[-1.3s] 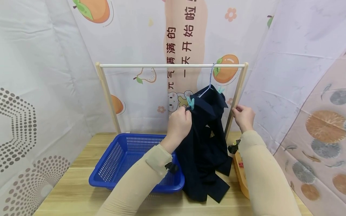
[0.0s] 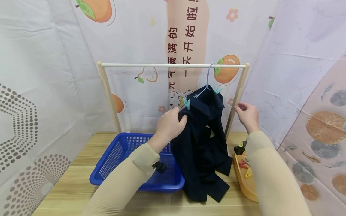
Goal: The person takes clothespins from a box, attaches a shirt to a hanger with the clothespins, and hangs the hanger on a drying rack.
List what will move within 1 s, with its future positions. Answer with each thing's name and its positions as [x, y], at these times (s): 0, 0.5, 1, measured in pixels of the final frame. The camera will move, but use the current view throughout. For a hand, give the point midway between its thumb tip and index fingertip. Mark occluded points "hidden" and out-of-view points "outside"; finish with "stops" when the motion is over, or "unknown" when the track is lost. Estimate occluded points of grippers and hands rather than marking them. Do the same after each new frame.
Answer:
left hand: [182, 116] [175, 121] [162, 119]

